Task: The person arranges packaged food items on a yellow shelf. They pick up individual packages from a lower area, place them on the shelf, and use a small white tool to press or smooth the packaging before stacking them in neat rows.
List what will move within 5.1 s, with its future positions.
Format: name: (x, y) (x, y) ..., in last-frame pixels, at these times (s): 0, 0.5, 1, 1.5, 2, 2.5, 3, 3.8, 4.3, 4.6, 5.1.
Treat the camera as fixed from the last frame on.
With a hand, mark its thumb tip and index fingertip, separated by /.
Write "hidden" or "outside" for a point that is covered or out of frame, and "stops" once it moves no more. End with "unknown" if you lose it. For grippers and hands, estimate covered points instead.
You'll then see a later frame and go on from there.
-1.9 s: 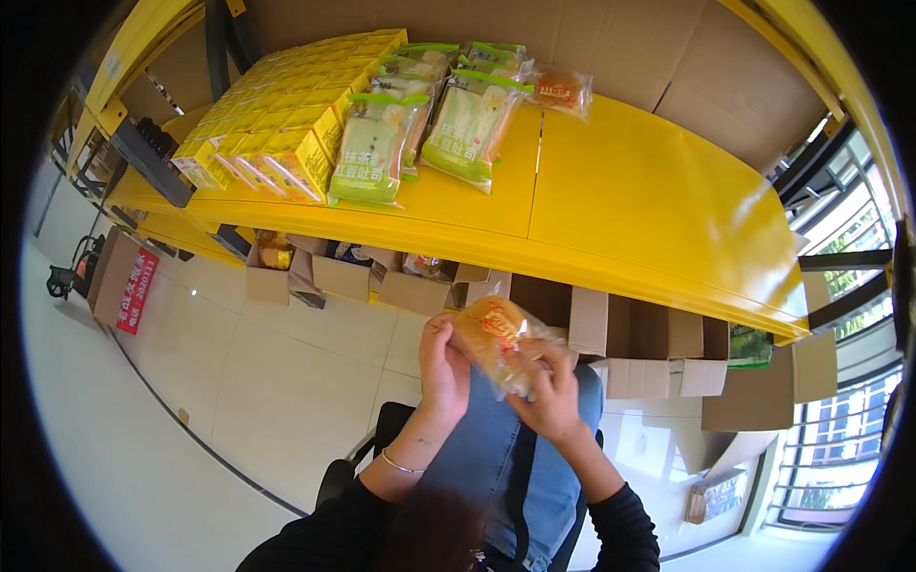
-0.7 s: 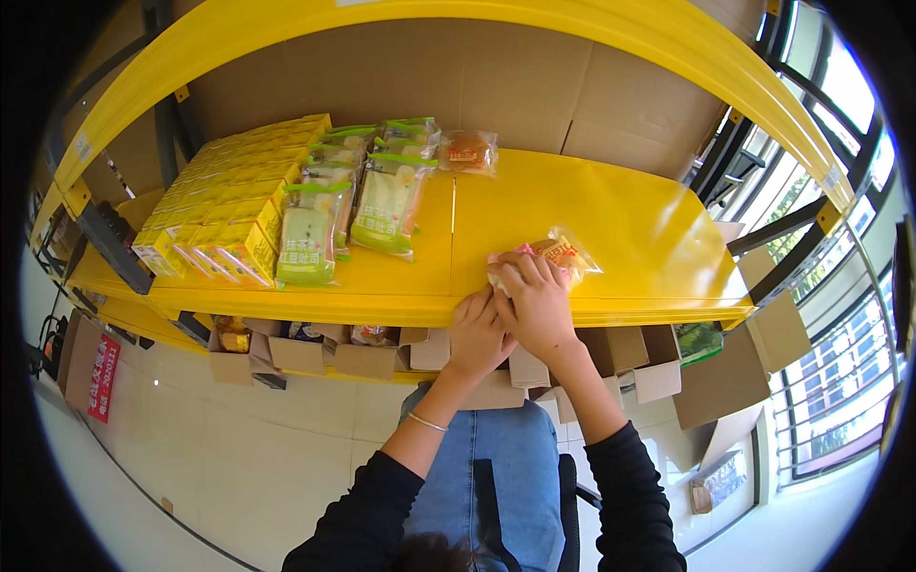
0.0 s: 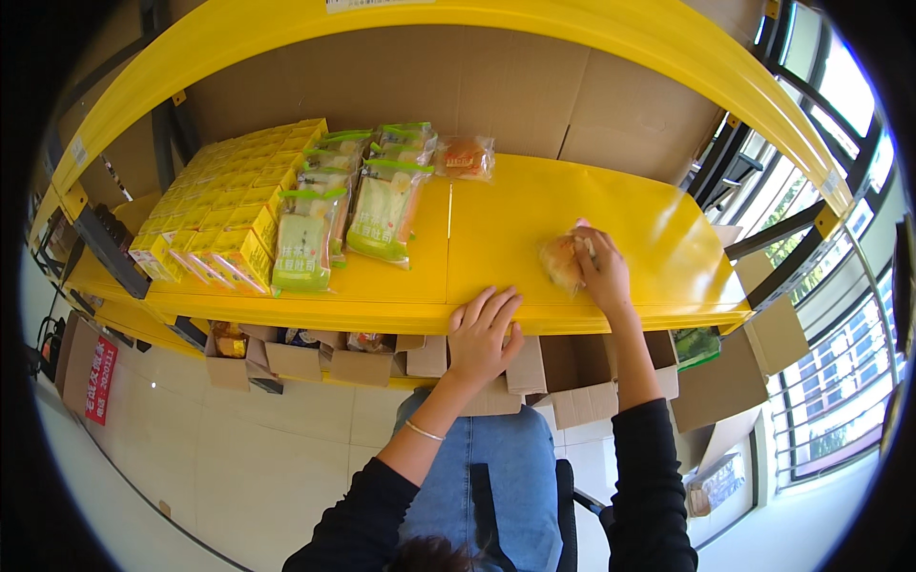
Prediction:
bun in clear wrapper: (564, 262) (558, 280) (546, 289) (548, 303) (515, 261) (506, 269) (507, 264) (516, 273) (515, 268) (534, 262) (539, 274)
small white and pink cloth: (584, 239) (535, 284) (578, 254) (569, 343) (470, 232) (544, 268) (553, 272) (537, 336) (576, 312) (561, 304) (587, 305)
left hand: (514, 323)/(517, 295) (511, 313)/(505, 296) (515, 308)/(508, 308) (510, 306)/(502, 307) (492, 285)/(491, 269) (494, 270)/(495, 287) (494, 272)/(491, 289) (497, 277)/(491, 301) (500, 280)/(496, 300) (523, 304)/(501, 279) (538, 345)/(537, 308)
right hand: (580, 247)/(578, 234) (530, 305)/(524, 289) (575, 259)/(573, 242) (565, 357)/(570, 328) (477, 257)/(462, 233) (530, 294)/(523, 264) (551, 295)/(551, 266) (516, 338)/(501, 309) (568, 320)/(553, 290) (550, 303)/(560, 283) (569, 299)/(577, 292)

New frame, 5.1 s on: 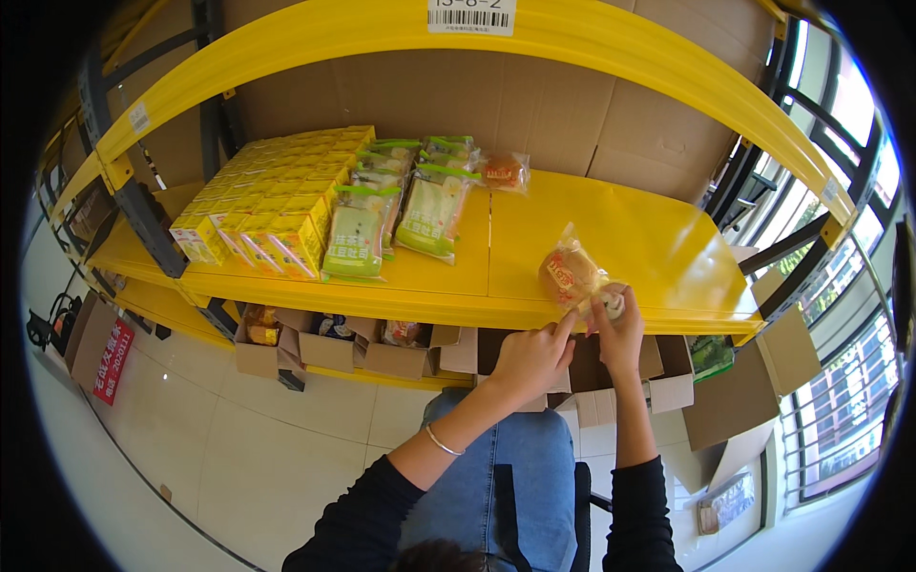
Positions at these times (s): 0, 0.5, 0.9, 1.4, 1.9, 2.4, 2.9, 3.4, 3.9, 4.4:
bun in clear wrapper: (571, 273) (566, 267) (540, 208) (500, 177) (494, 176) (494, 175) (499, 178) stops
bun in clear wrapper: (404, 333) (404, 333) (404, 333) (404, 333) (404, 333) (404, 333) (404, 333) (404, 333) (404, 333) (427, 356)
small white and pink cloth: (613, 305) (614, 285) (575, 217) (534, 186) (521, 186) (531, 183) (579, 178) (569, 226) (471, 386) (485, 408)
left hand: (568, 339)/(568, 305) (528, 268)/(525, 260) (516, 222)/(509, 214) (494, 197)/(482, 187) (495, 195)/(470, 187) (495, 194)/(465, 191) (493, 196)/(482, 193) (522, 213)/(527, 214) (414, 359)/(407, 345) (407, 333)/(403, 330)
right hand: (596, 298)/(604, 293) (600, 275)/(600, 273) (563, 212)/(567, 211) (522, 184)/(528, 183) (518, 195)/(518, 178) (526, 187)/(532, 180) (573, 170)/(577, 168) (558, 224)/(562, 205) (472, 388)/(467, 369) (418, 338)/(420, 333)

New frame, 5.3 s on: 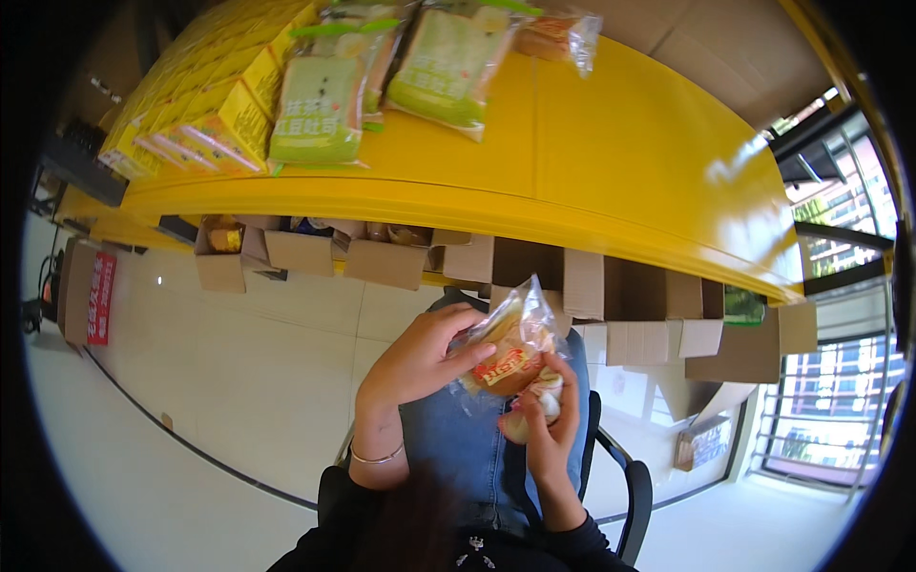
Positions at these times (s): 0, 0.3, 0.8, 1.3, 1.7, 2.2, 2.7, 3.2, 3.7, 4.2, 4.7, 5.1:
bun in clear wrapper: (510, 352) (637, 253) (635, 201) (625, 197) (638, 204) (650, 209) (644, 189) (623, 176) (632, 168) (611, 165) (602, 127) (569, 62)
small white and pink cloth: (535, 405) (631, 335) (667, 203) (656, 171) (662, 223) (693, 254) (632, 172) (622, 200) (693, 209) (677, 234) (654, 183) (606, 108)
left hand: (495, 344)/(488, 324) (619, 220)/(616, 186) (605, 226)/(599, 149) (610, 234)/(587, 148) (592, 238)/(589, 154) (618, 236)/(624, 166) (572, 143)/(567, 157) (583, 142)/(582, 154) (589, 196)/(595, 152) (545, 151)/(538, 113) (535, 125)/(538, 88) (550, 67)/(526, 43)
right hand: (527, 394)/(546, 356) (626, 318)/(655, 278) (648, 224)/(672, 185) (653, 170)/(649, 151) (609, 206)/(598, 170) (697, 240)/(702, 214) (588, 177)/(582, 134) (612, 214)/(601, 173) (663, 184)/(656, 171) (666, 202)/(662, 204) (630, 154)/(640, 153) (591, 87)/(607, 82)

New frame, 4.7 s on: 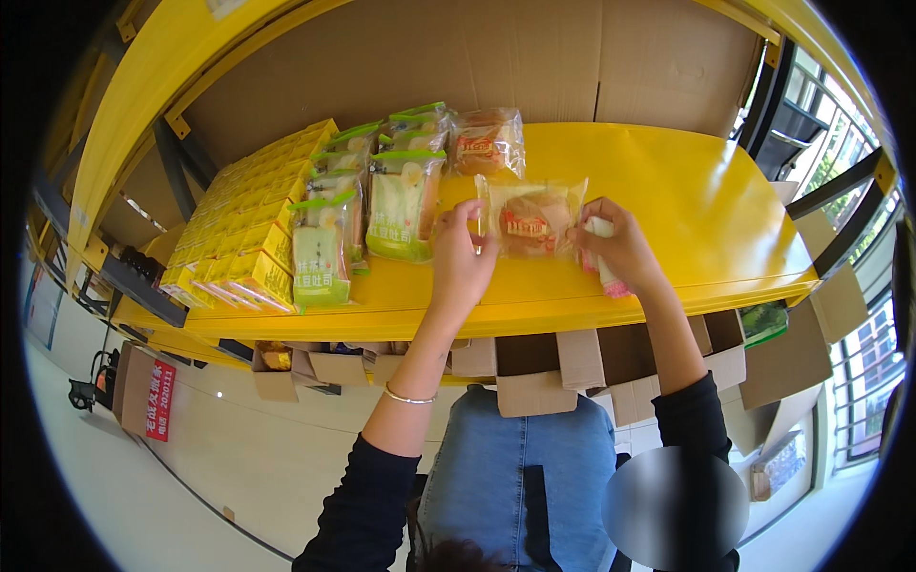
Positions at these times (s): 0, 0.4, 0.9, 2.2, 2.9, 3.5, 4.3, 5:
bun in clear wrapper: (532, 220) (506, 167) (483, 155) hidden hidden hidden (492, 173) (492, 173)
bun in clear wrapper: hidden hidden hidden hidden hidden hidden (561, 352) (603, 263)
small white and pink cloth: (601, 249) (553, 193) (536, 173) (468, 328) (474, 327) (479, 326) (629, 348) (540, 244)
left hand: (487, 235)/(481, 203) (491, 178)/(471, 160) (497, 174)/(456, 156) (416, 313)/(407, 303) (422, 282)/(413, 283) (409, 307)/(411, 301) (501, 376)/(507, 349) (538, 263)/(527, 263)
right hand: (569, 232)/(581, 226) (533, 180)/(547, 169) (519, 168)/(534, 158) (440, 304)/(447, 289) (444, 316)/(442, 287) (457, 307)/(455, 293) (610, 330)/(607, 297) (543, 254)/(535, 228)

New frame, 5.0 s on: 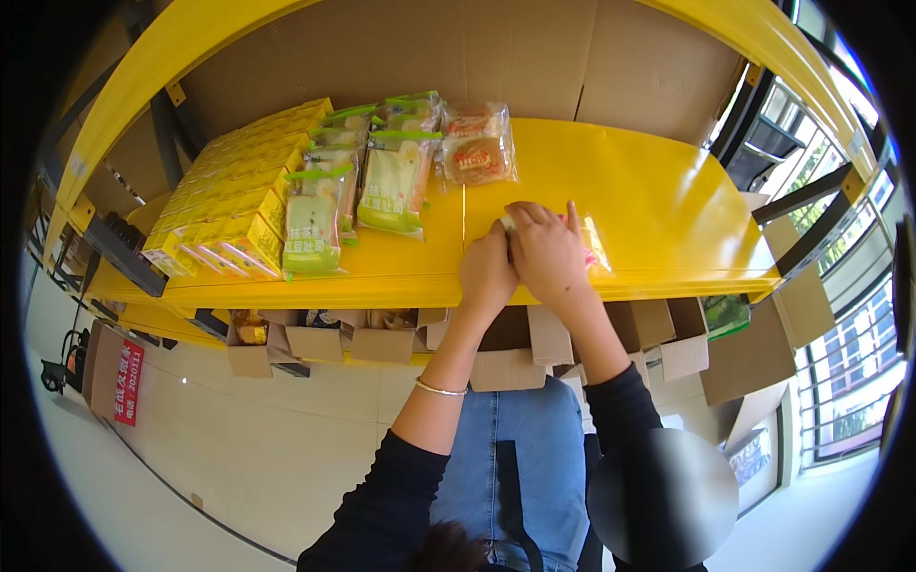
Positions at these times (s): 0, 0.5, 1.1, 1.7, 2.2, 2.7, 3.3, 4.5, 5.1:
bun in clear wrapper: (578, 246) (556, 242) (570, 240) (558, 248) (568, 252) (555, 245) (540, 254) (565, 248) (567, 230)
small white and pink cloth: (521, 225) (568, 231) (627, 252) (632, 255) (532, 235) (599, 223) (554, 214) (634, 315) (630, 269)
left hand: (517, 244)/(507, 243) (528, 243)/(519, 239) (534, 241)/(523, 236) (514, 234)/(516, 230) (519, 239)/(508, 221) (523, 240)/(519, 216) (520, 245)/(520, 221) (530, 252)/(525, 223) (540, 257)/(541, 253)
right hand: (524, 234)/(518, 210) (562, 242)/(558, 217) (608, 236)/(615, 231) (622, 245)/(622, 224) (515, 231)/(515, 209) (594, 217)/(595, 209) (553, 222)/(547, 207) (625, 316)/(625, 292) (612, 244)/(615, 242)

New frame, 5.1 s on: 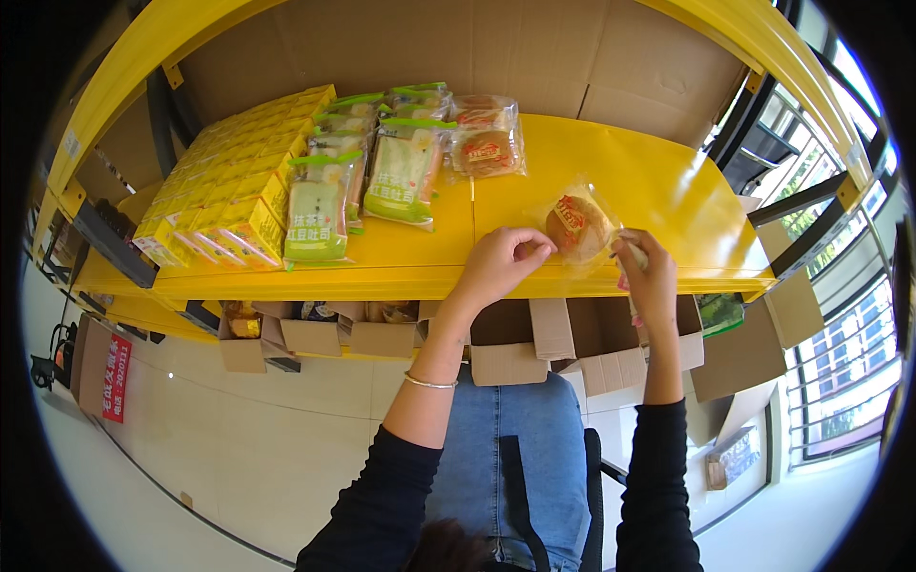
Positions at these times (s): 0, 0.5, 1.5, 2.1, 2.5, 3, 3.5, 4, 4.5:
bun in clear wrapper: (578, 226) (574, 218) (514, 182) (480, 156) (478, 164) stops
small white and pink cloth: (634, 266) (642, 244) (572, 207) (530, 173) (562, 175) (579, 294) (433, 335) (456, 365) (492, 409)
left hand: (547, 252)/(547, 249) (537, 240)/(528, 221) (507, 220)/(484, 193) (508, 216)/(467, 181) (505, 212)/(470, 181) (504, 267)/(507, 266) (394, 288)/(390, 279) (417, 300)/(415, 294) (491, 412)/(461, 378)
right hand: (618, 241)/(619, 239) (626, 222)/(627, 212) (549, 198)/(552, 198) (518, 168)/(518, 166) (545, 169)/(555, 160) (560, 287)/(561, 268) (414, 301)/(424, 280) (424, 310)/(427, 301) (489, 406)/(471, 374)

